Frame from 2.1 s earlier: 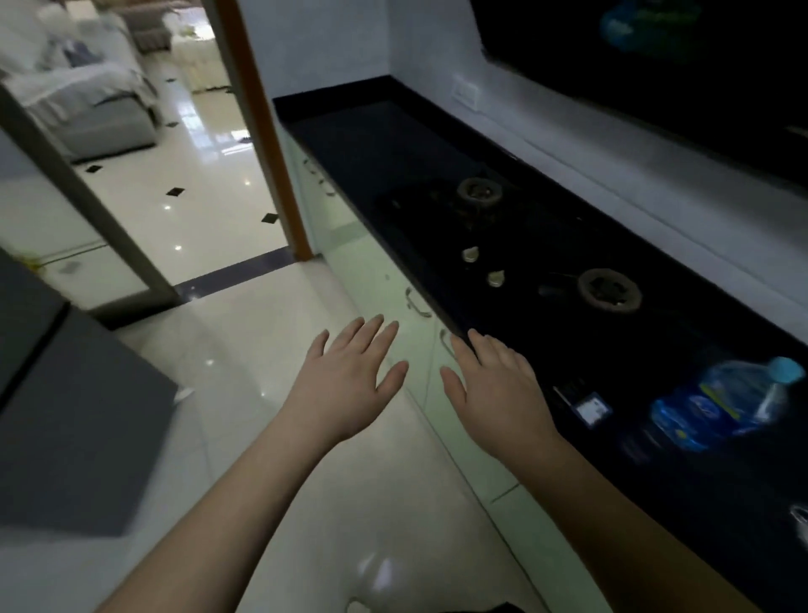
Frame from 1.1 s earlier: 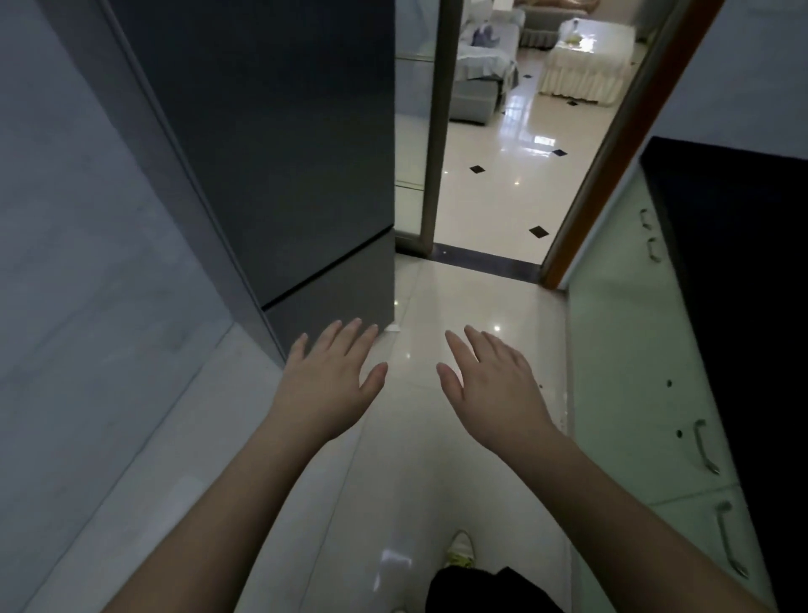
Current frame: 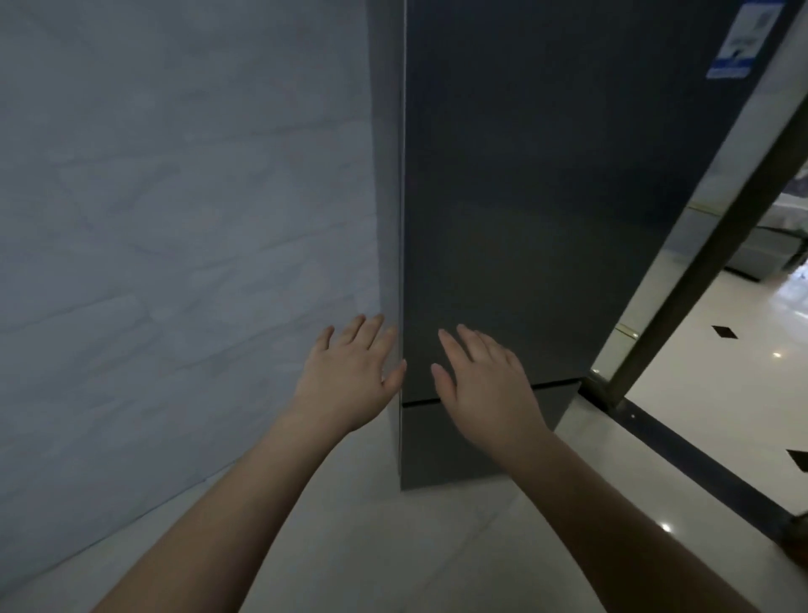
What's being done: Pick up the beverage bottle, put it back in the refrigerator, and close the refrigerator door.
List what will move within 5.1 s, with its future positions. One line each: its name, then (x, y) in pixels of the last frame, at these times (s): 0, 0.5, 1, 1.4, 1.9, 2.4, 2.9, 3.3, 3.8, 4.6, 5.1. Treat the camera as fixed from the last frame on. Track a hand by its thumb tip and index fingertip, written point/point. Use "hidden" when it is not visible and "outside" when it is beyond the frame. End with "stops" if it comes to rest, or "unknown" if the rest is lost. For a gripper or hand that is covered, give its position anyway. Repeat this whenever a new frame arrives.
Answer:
dark gray upper refrigerator door: (555, 190) (555, 190) (555, 190) (552, 115) (556, 125) (568, 138) (645, 173) outside outside outside outside
left hand: (406, 352)/(393, 315) (373, 258)/(373, 223) (407, 228)/(395, 209) (420, 223)/(404, 221) (414, 223)/(403, 211) (444, 275)/(433, 260) (509, 309)/(511, 276) (593, 349)/(618, 307) outside outside outside
right hand: (437, 366)/(445, 340) (404, 240)/(416, 218) (393, 183)/(390, 158) (407, 166)/(399, 152) (404, 167)/(400, 154) (447, 222)/(440, 205) (571, 290)/(566, 269) (742, 378)/(756, 341) outside outside outside

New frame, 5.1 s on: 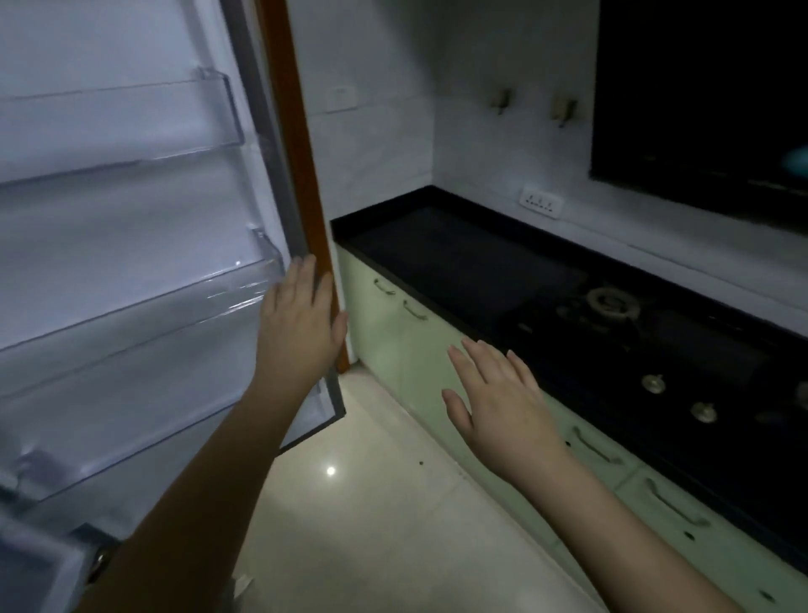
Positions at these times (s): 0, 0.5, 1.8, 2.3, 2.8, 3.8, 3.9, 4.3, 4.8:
left hand: (339, 313)/(324, 279) (572, 434)/(556, 402) outside outside outside outside outside outside outside
right hand: (450, 388)/(457, 350) (671, 481)/(684, 443) outside outside outside outside outside outside outside

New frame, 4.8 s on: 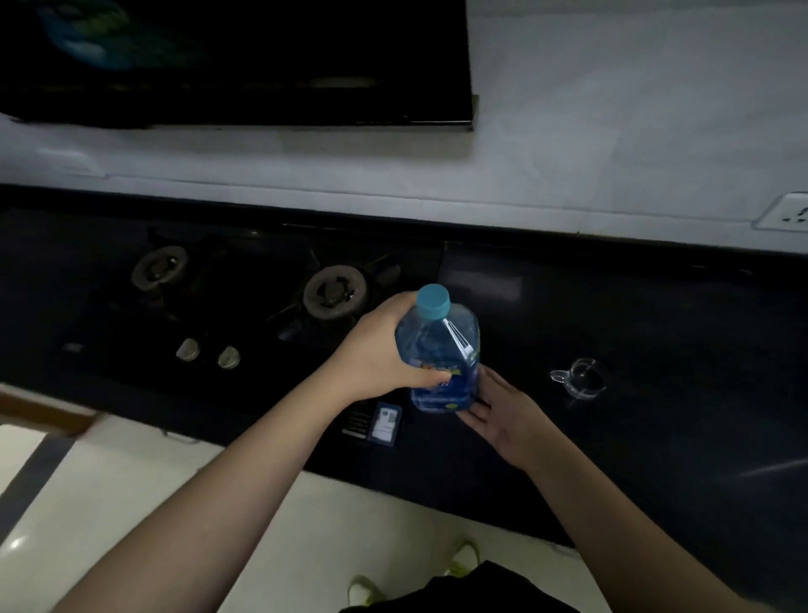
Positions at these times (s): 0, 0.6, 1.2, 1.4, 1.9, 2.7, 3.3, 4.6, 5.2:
blue beverage bottle: (439, 354) (226, 437) outside outside outside hidden hidden hidden hidden
left hand: (448, 375)/(437, 305) (214, 488)/(169, 391) outside outside unknown
right hand: (469, 387)/(462, 365) (280, 429)/(267, 425) outside outside outside unknown

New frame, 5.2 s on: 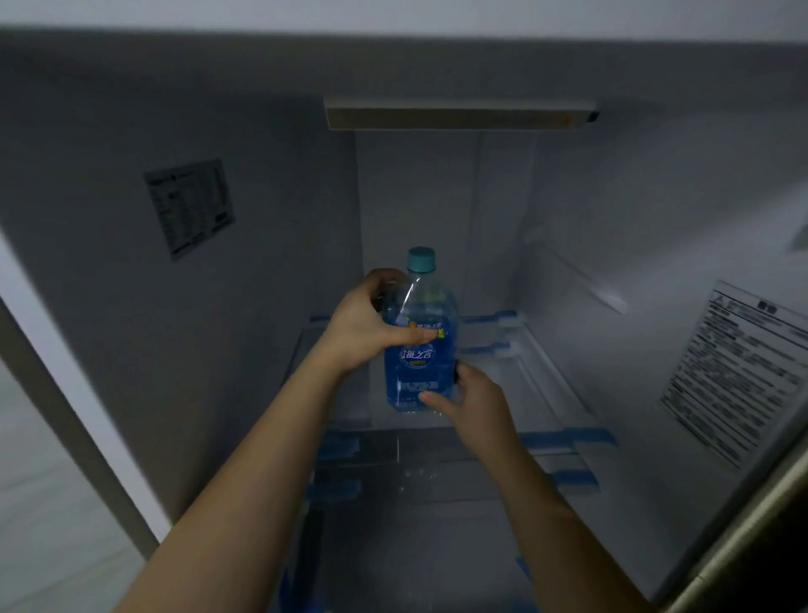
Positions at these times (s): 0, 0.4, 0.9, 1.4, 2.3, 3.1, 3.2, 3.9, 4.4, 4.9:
dark gray upper refrigerator door: (776, 569) (776, 569) (776, 569) (776, 569) (776, 569) (776, 569) (776, 569) outside outside outside
left hand: (434, 337)/(410, 284) (432, 339)/(408, 288) (426, 336)/(395, 293) (422, 507)/(392, 450) outside unknown
right hand: (418, 391)/(431, 364) (416, 392)/(429, 368) (433, 388)/(435, 374) (460, 477)/(461, 449) outside unknown

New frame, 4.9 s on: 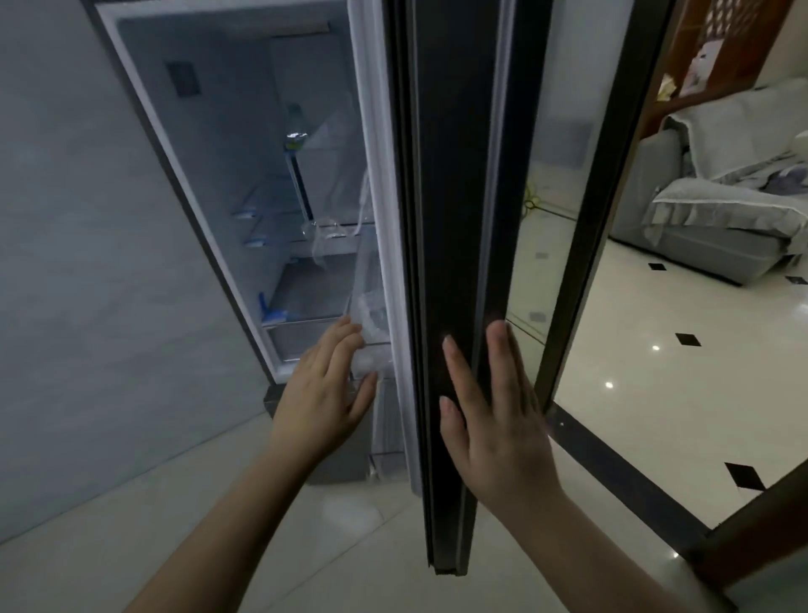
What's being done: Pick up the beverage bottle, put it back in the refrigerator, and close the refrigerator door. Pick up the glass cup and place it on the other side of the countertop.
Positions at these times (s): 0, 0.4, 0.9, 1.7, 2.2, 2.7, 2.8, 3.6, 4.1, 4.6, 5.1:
dark gray upper refrigerator door: (429, 253) (353, 241) (333, 206) (315, 194) (302, 175) (304, 167) (305, 170) (273, 161) (273, 161) (273, 161) hidden
left hand: (377, 372)/(365, 339) (276, 371)/(264, 325) (134, 286)/(116, 216) (175, 257)/(121, 197) (213, 262)/(174, 194) (216, 231)/(193, 179) (221, 227)/(199, 180) (184, 235)/(175, 222) (49, 286)/(41, 274) outside outside
right hand: (446, 396)/(459, 337) (328, 392)/(315, 340) (215, 379)/(203, 312) (231, 292)/(223, 238) (249, 249)/(231, 191) (238, 225)/(237, 181) (244, 225)/(243, 182) (213, 238)/(218, 221) (99, 287)/(95, 267) outside outside

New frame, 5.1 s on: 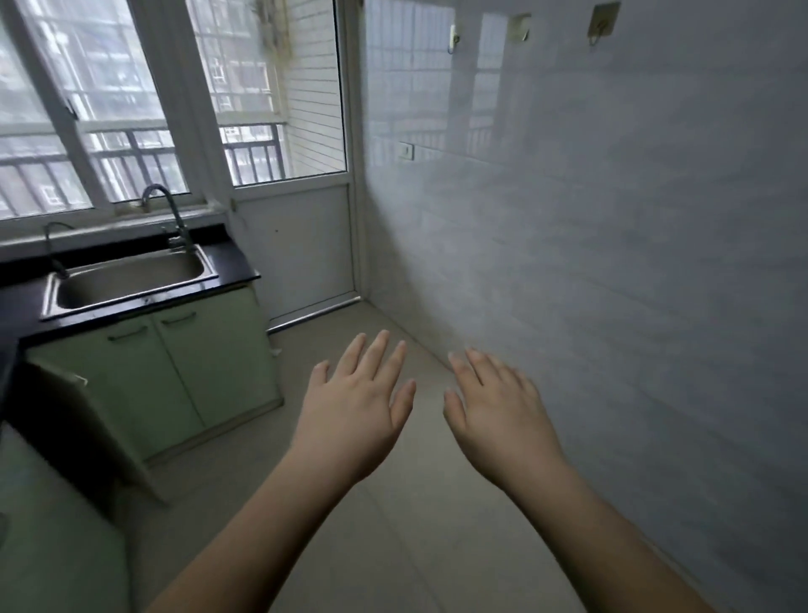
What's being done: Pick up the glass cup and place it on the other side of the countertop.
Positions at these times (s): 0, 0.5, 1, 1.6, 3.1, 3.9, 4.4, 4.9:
left hand: (413, 382)/(406, 335) (307, 350)/(290, 319) (182, 375)/(152, 355) outside outside outside outside outside
right hand: (450, 388)/(449, 350) (347, 357)/(348, 349) (227, 367)/(221, 356) outside outside outside outside outside

